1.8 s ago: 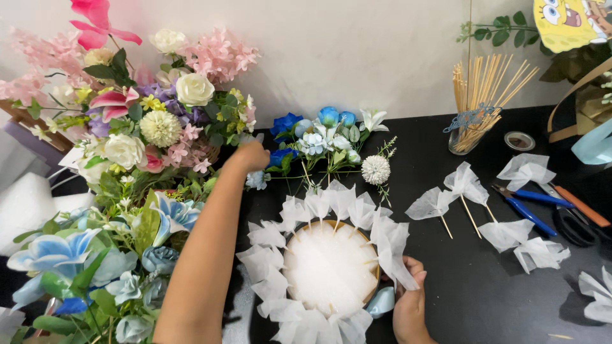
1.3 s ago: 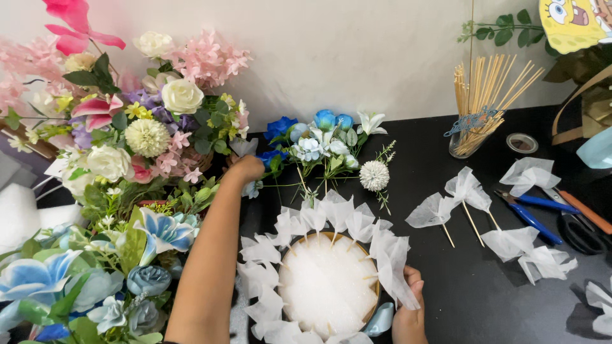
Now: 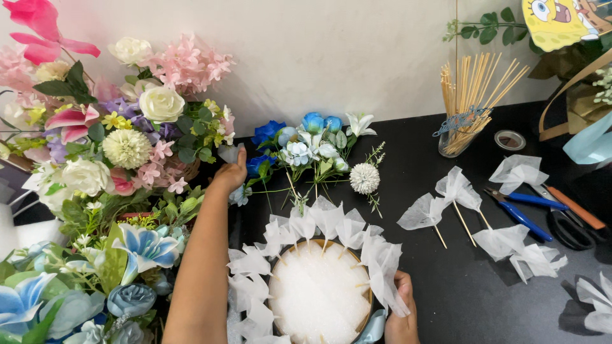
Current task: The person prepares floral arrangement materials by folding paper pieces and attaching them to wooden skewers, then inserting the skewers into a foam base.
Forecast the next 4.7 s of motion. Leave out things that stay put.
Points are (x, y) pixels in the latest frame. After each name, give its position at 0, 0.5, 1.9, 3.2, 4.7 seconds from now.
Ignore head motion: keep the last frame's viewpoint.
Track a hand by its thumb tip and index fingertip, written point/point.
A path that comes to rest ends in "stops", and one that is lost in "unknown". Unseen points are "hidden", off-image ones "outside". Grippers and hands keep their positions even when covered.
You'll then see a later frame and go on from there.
white paper ruffle on a wooden skewer: (229, 153) (244, 143) outside (353, 301) (352, 291)
left hand: (244, 151)/(241, 152) (245, 151)/(242, 171) outside (349, 308)/(310, 263) (361, 343)/(360, 326)
right hand: (408, 285)/(383, 275) (404, 280)/(385, 273) (463, 333)/(445, 311) (370, 325)/(366, 317) (378, 307)/(377, 294)

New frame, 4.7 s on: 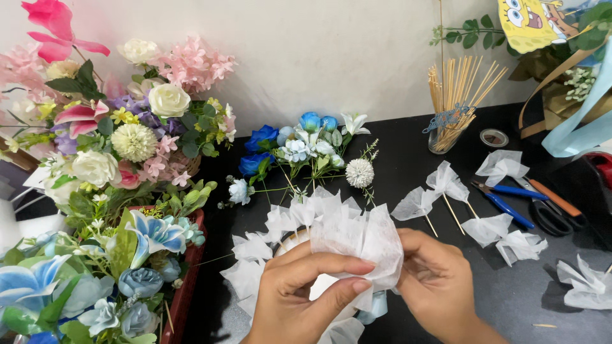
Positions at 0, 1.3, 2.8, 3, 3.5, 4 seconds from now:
white paper ruffle on a wooden skewer: (358, 247) (462, 284) (425, 304) (426, 300) (423, 290) (418, 287)
left hand: (368, 282)/(367, 267) (346, 268)/(349, 252) (350, 289)/(368, 276) (350, 290)/(368, 270) (351, 292)/(364, 277) (352, 289)/(359, 280)
right hand: (380, 265)/(379, 254) (419, 286)/(423, 280) (392, 293)/(393, 289) (391, 289)/(394, 289) (388, 288)/(391, 288) (383, 284)/(390, 286)

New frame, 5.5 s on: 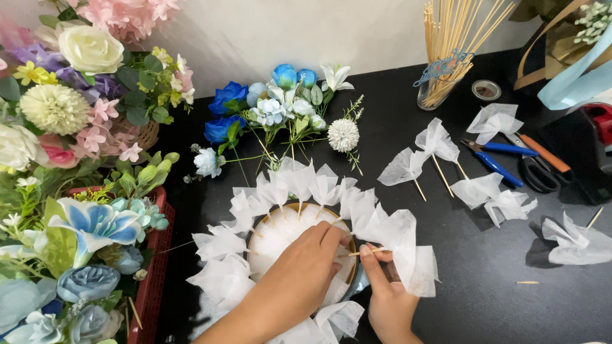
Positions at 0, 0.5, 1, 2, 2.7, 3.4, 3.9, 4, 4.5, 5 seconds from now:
white paper ruffle on a wooden skewer: (404, 250) (392, 253) (389, 274) (383, 273) (379, 275) (374, 282) (373, 281) (372, 278) stops
left hand: (334, 267)/(345, 247) (351, 259)/(354, 253) (354, 280)/(355, 278) (353, 268)/(353, 274) (355, 268)/(345, 271) (343, 267)/(351, 277) (349, 271)/(357, 272) (353, 266)/(349, 270) (353, 272)/(362, 273) (354, 272)/(360, 274)
right hand: (366, 254)/(374, 259) (358, 258)/(359, 236) (352, 273)/(351, 265) (352, 277)/(369, 259) (356, 274)/(369, 255) (365, 263)/(359, 253) (381, 266)/(352, 254) (353, 278)/(364, 253) (386, 261)/(362, 246) (351, 275)/(369, 250)

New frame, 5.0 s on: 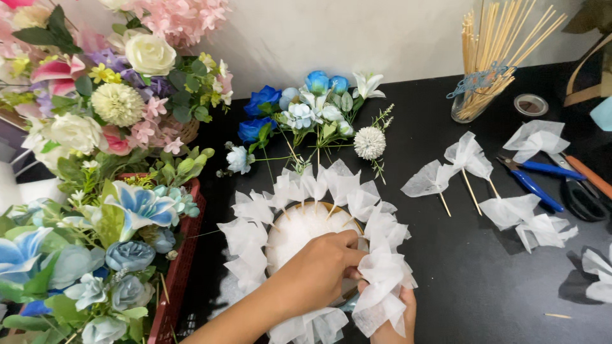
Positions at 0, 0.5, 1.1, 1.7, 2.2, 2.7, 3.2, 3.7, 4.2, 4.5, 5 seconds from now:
left hand: (361, 279)/(366, 281) (356, 272)/(352, 276) (361, 280)/(367, 282) (359, 275)/(357, 277) (361, 269)/(360, 279) (357, 283)/(351, 267) (382, 270)/(383, 271) (342, 274)/(361, 289) (361, 282)/(346, 286) (360, 280)/(352, 279) (344, 269)/(348, 280)
right hand: (362, 282)/(383, 260) (364, 283)/(386, 267) (363, 281)/(382, 263) (366, 284)/(382, 267) (366, 285)/(380, 268) (402, 311)/(421, 288) (395, 291)/(393, 286) (393, 283)/(382, 284) (422, 326)/(406, 296) (405, 314)/(382, 284) (398, 300)/(376, 284)

